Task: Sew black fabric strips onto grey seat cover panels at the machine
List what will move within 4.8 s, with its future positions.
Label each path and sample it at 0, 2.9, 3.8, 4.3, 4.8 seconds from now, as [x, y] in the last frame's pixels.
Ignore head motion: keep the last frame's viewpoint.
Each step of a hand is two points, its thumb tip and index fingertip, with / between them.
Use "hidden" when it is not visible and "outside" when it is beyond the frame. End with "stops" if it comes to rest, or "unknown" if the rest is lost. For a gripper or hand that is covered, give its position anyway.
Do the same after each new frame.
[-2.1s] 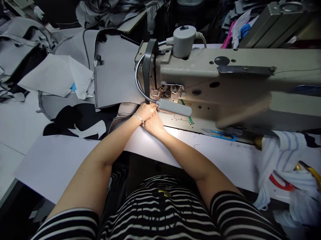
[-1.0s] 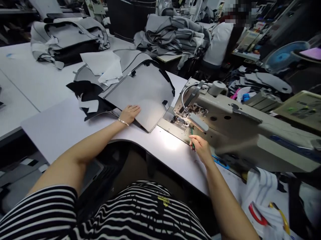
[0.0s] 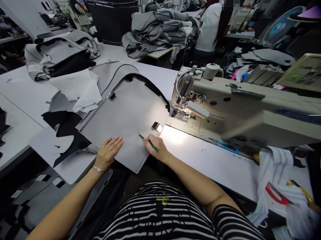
grey seat cover panel with black trim: [129, 120] [120, 125] [116, 116] [51, 13] [97, 101]
green pencil: [149, 143] [209, 125] [209, 125] [209, 125] hidden
left hand: [113, 150]/[125, 142] [95, 166]/[96, 161] [42, 99]/[46, 94] unknown
right hand: [148, 143]/[146, 146] [162, 118]/[162, 120] [149, 128]/[148, 132] [112, 55]/[114, 61] [120, 95]/[120, 84]

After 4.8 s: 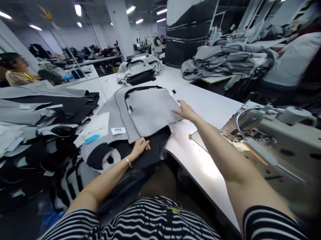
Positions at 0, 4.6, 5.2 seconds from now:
grey seat cover panel with black trim: [151, 109] [163, 111] [163, 111]
long black fabric panel: hidden outside [162, 171]
left hand: [150, 136]/[148, 144] [202, 145]/[202, 149] [150, 163]/[152, 158]

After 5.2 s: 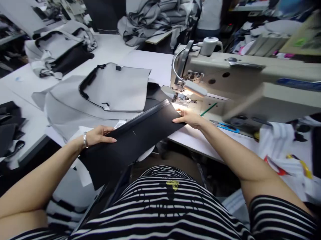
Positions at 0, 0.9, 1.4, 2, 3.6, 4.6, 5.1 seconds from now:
long black fabric panel: [131, 142] [134, 132] [143, 127] [142, 127] [152, 129] [152, 119] [149, 116]
left hand: [117, 142]/[119, 137] [154, 105]/[154, 95] [167, 101]/[163, 100] [168, 103]/[168, 99] [171, 99]/[173, 98] [169, 111]/[172, 111] [170, 110]/[172, 110]
right hand: [172, 121]/[172, 114] [162, 115]/[158, 110] [163, 116]/[160, 113] [162, 119]/[162, 117] [171, 115]/[169, 115] [162, 126]/[161, 127] [159, 124]/[158, 124]

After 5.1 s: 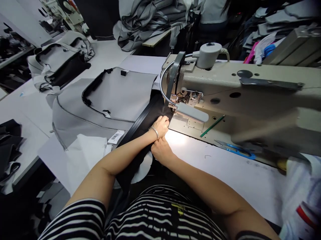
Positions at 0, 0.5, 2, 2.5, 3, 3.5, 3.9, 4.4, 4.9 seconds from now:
long black fabric panel: [140, 137] [144, 139] [143, 140] [143, 140] [143, 140] [143, 146] stops
narrow black strip: hidden hidden [171, 160] [160, 148] [164, 144] [167, 110] hidden hidden hidden
left hand: [166, 126]/[168, 125] [168, 133]/[172, 126] [185, 151]/[182, 149] [166, 147]/[168, 149] [166, 145]/[167, 143] [166, 111]/[166, 112] [169, 116]/[169, 116] [170, 115]/[170, 116] [167, 115]/[168, 116]
right hand: [153, 145]/[152, 143] [297, 192]/[279, 179] [177, 191]/[168, 187] [167, 145]/[171, 139] [166, 143]/[168, 143] [162, 141]/[161, 142] [160, 142]/[158, 142] [159, 141]/[157, 143] [162, 137]/[161, 138]

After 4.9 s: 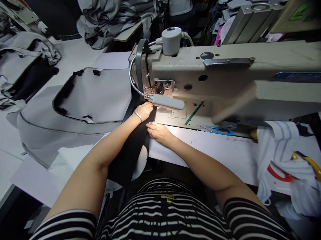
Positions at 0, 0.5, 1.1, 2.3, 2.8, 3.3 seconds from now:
long black fabric panel: [130, 143] [134, 132] [136, 126] [136, 113] [139, 106] [140, 113]
left hand: [150, 109]/[152, 110] [142, 136]/[146, 126] [142, 143]/[145, 143] [151, 118]/[154, 116] [144, 117]/[146, 118] [148, 131]/[151, 131]
right hand: [149, 131]/[149, 133] [141, 153]/[141, 150] [139, 159]/[140, 160] [148, 129]/[150, 131] [146, 129]/[141, 125] [135, 154]/[135, 158]

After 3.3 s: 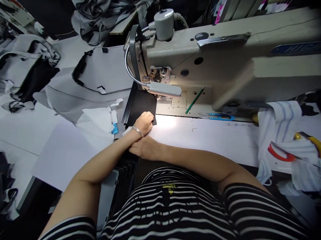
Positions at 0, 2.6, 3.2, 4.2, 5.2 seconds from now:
long black fabric panel: [140, 105] [140, 103] [141, 106] [142, 103] [134, 103]
left hand: [149, 122]/[153, 122] [138, 111]/[135, 115] [147, 123]/[152, 123] [150, 115]/[155, 115] [151, 110]/[156, 106]
right hand: [139, 144]/[139, 147] [151, 119]/[151, 119] [145, 130]/[145, 130] [148, 123]/[147, 122] [174, 122]/[169, 122]

